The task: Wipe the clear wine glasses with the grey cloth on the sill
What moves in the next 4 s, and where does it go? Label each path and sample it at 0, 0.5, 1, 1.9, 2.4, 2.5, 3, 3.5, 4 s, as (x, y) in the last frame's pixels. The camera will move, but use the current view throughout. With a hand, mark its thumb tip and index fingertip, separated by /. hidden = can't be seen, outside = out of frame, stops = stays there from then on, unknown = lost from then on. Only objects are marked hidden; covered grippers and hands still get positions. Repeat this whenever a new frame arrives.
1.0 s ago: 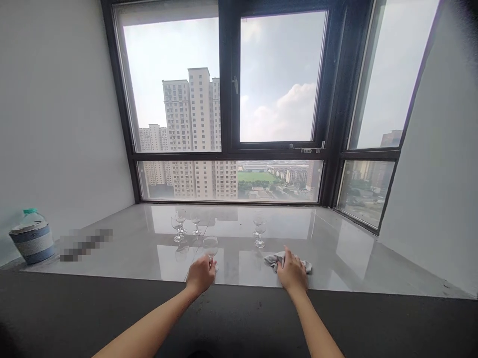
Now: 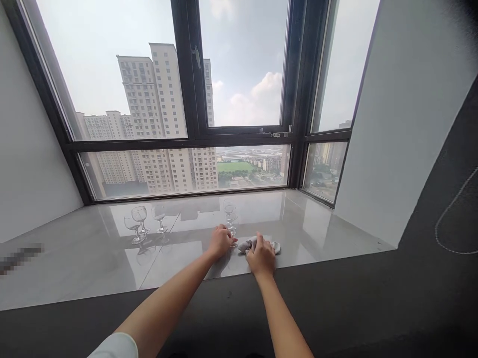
clear wine glass: (133, 229) (133, 229) (133, 229) (133, 229) (134, 228) (135, 227) (140, 221) (177, 246) (179, 245)
left hand: (235, 239)/(232, 239) (237, 236)/(233, 238) (237, 233)/(233, 235) (150, 238)/(143, 244) (140, 236)/(131, 239) unknown

